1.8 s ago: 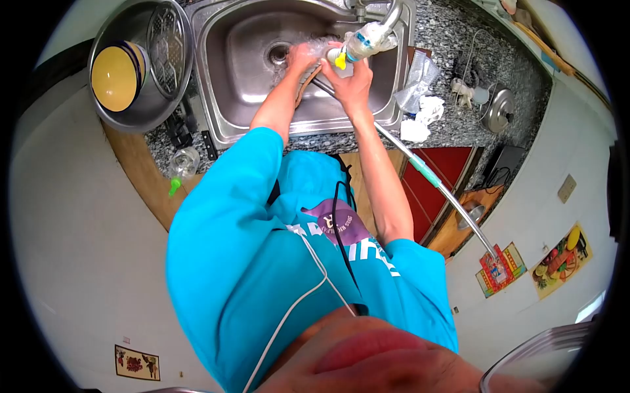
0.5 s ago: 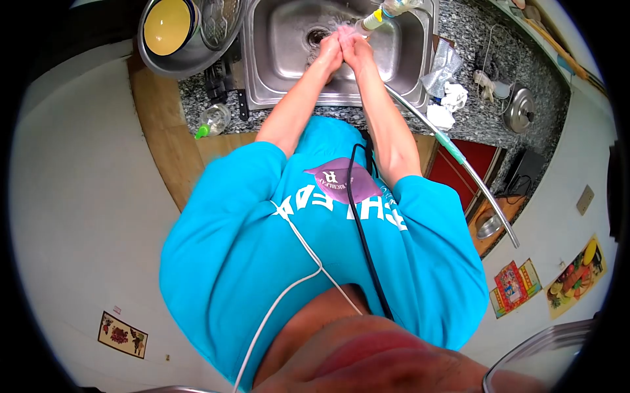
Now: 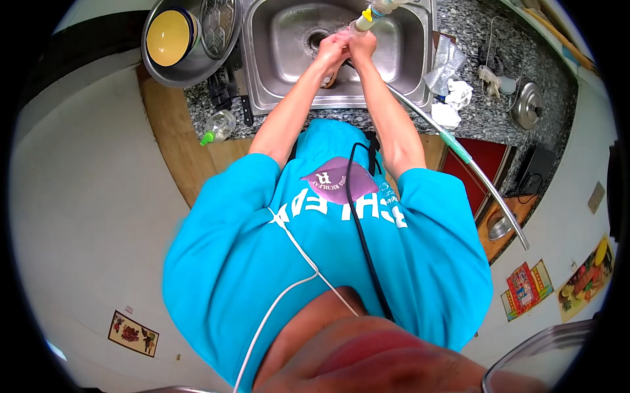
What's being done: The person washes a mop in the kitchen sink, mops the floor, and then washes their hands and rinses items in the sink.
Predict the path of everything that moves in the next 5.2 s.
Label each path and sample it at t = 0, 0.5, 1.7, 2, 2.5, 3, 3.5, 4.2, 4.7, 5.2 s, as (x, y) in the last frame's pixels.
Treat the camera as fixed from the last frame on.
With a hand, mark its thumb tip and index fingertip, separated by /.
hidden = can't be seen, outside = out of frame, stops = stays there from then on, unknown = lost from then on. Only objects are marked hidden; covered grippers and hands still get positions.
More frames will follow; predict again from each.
mop with metal handle and teal collar: (454, 145) (454, 145) (456, 138) (458, 137) (462, 132) (471, 123) (469, 119) (457, 125) stops
left hand: (346, 36)/(350, 37) (315, 64)/(306, 65) (328, 62)/(319, 56) (333, 51)/(316, 50) (336, 42)/(330, 54) (347, 41)/(334, 48) (337, 51)/(328, 51) (334, 47)/(326, 40) (335, 49)/(329, 40) (336, 52)/(330, 41)
right hand: (355, 31)/(351, 32) (357, 33)/(368, 24) (350, 32)/(359, 23) (351, 30)/(360, 22) (350, 30)/(360, 20) (351, 29)/(360, 19) (350, 30)/(359, 20) (349, 33)/(361, 28) (351, 46)/(370, 35) (335, 30)/(350, 19)

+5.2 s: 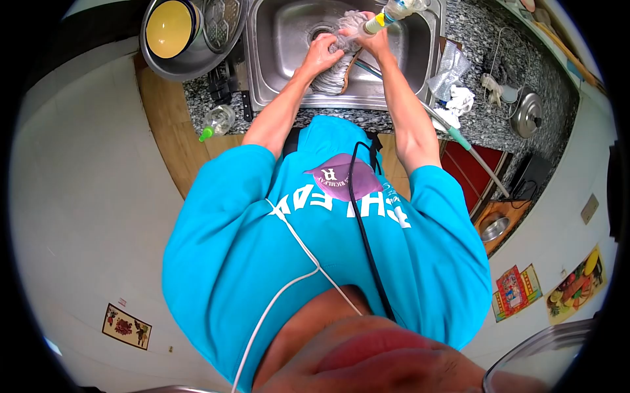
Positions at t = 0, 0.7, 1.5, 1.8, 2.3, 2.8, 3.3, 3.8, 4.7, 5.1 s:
mop with metal handle and teal collar: (457, 136) (449, 168) (452, 146) (452, 152) (451, 169) (386, 99) (338, 74) (346, 69) (349, 67) (444, 163)
left hand: (342, 51)/(336, 40) (368, 56)/(370, 35) (355, 44)/(349, 27) (349, 51)/(333, 40) (353, 44)/(348, 38) (352, 65)/(328, 58) (345, 55)/(328, 53) (349, 48)/(340, 43) (357, 60)/(331, 42) (354, 55)/(344, 47)
right hand: (342, 30)/(358, 20) (360, 40)/(366, 29) (352, 20)/(357, 24) (345, 36)/(358, 30) (359, 40)/(364, 33) (367, 41)/(376, 39) (347, 47)/(355, 33) (346, 38)/(345, 35) (356, 36)/(358, 34) (353, 35)/(356, 38)

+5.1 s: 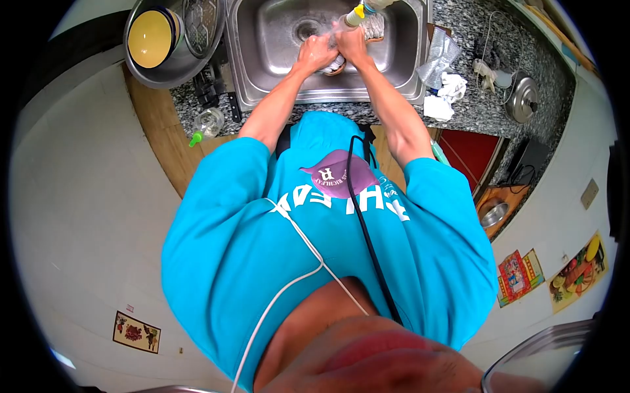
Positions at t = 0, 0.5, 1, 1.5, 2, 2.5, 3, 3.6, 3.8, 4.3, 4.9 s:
mop with metal handle and teal collar: (438, 152) (452, 146) stops
left hand: (339, 48)/(329, 40) (336, 46)/(329, 34) (323, 27)/(333, 28) (323, 28)/(331, 25) (322, 31)/(336, 29) (327, 16)/(335, 17) (331, 23)/(347, 23) (324, 22)/(338, 21) (330, 23)/(340, 21) (324, 25)/(336, 27) (310, 62)/(317, 63)
right hand: (336, 27)/(340, 31) (347, 28)/(344, 26) (345, 30)/(339, 25) (343, 29)/(337, 24) (355, 35)/(350, 30) (349, 25)/(348, 19) (360, 18)/(355, 20) (348, 27)/(344, 23) (363, 16)/(360, 10) (374, 3)/outside (365, 80)/(371, 81)

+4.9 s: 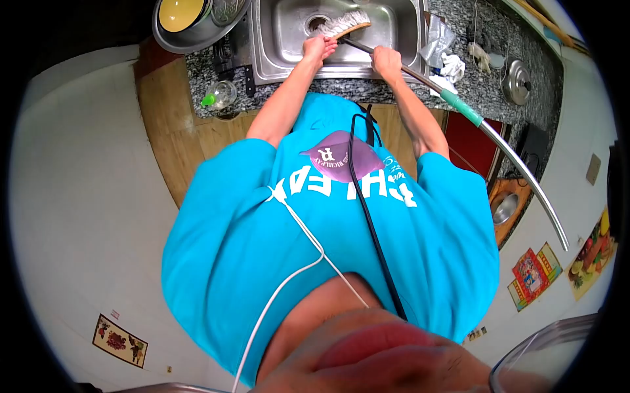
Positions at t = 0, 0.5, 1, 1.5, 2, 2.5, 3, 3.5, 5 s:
mop with metal handle and teal collar: (460, 106) (366, 99) (364, 168) (358, 178) (380, 158) (387, 173) (370, 185) (331, 179) (330, 233)
left hand: (324, 39)/(331, 40) (318, 48)/(324, 51) (318, 58)/(324, 64) (355, 63)/(360, 69) (349, 60)/(353, 67) (379, 115)/(379, 118) (374, 127)/(374, 127) (349, 123)/(348, 121) (344, 217)/(345, 216)
right hand: (374, 56)/(379, 58) (338, 60)/(345, 71) (349, 64)/(348, 78) (345, 81)/(346, 92) (371, 157)/(377, 161) (377, 165)/(379, 168) (360, 175)/(361, 179) (322, 168)/(324, 172) (326, 225)/(324, 225)

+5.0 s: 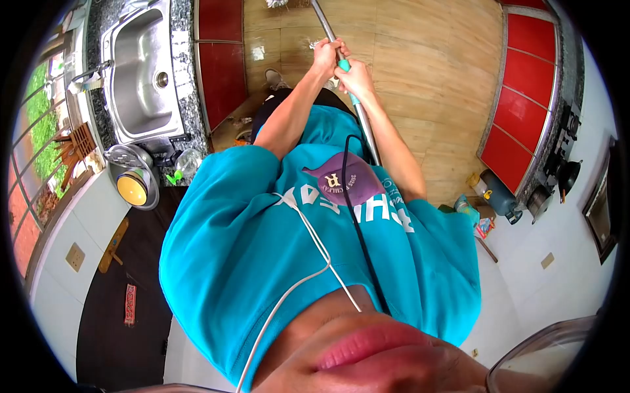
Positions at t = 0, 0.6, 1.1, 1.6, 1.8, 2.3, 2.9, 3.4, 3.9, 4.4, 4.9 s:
mop with metal handle and teal collar: (344, 65) (321, 53) (300, 31) (270, 23) (260, 21) outside outside outside outside (299, 42) (306, 15)
left hand: (340, 43)/(339, 41) (318, 30)/(321, 35) (316, 35)/(318, 36) (294, 54)/(298, 64) (286, 57)/(293, 66) (264, 27)/(268, 31) outside outside (264, 29)/(266, 33) (323, 84)/(322, 89) (321, 52)/(320, 57)
right hand: (337, 70)/(340, 73) (335, 96)/(345, 106) (315, 67)/(323, 73) (293, 61)/(293, 66) (287, 63)/(286, 68) (259, 28)/(258, 33) outside outside (245, 36)/(249, 38) (313, 94)/(314, 99) (316, 54)/(316, 62)

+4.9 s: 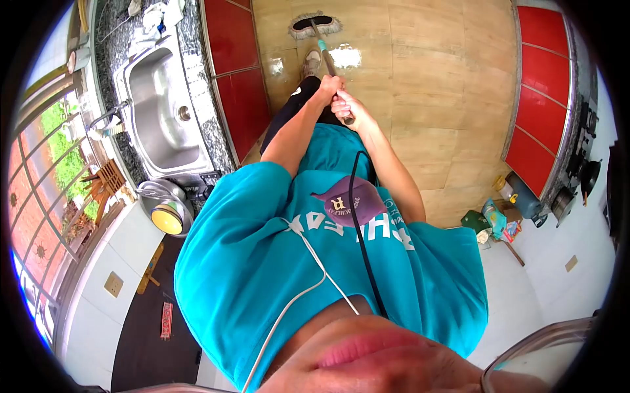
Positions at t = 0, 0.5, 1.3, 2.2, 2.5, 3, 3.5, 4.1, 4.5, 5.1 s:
mop with metal handle and teal collar: (322, 45) outside outside (368, 1) outside outside (428, 48) (441, 4) outside (469, 2)
left hand: (342, 82)/(342, 87) outside outside/(343, 4) (386, 51)/(380, 55) outside outside (434, 100)/(429, 98) (450, 44)/(450, 49) outside (466, 36)/(465, 40)
right hand: (338, 89)/(339, 98) outside outside (390, 50)/(389, 56) outside outside (455, 108)/(448, 108) (465, 52)/(462, 54) outside (489, 39)/(486, 38)

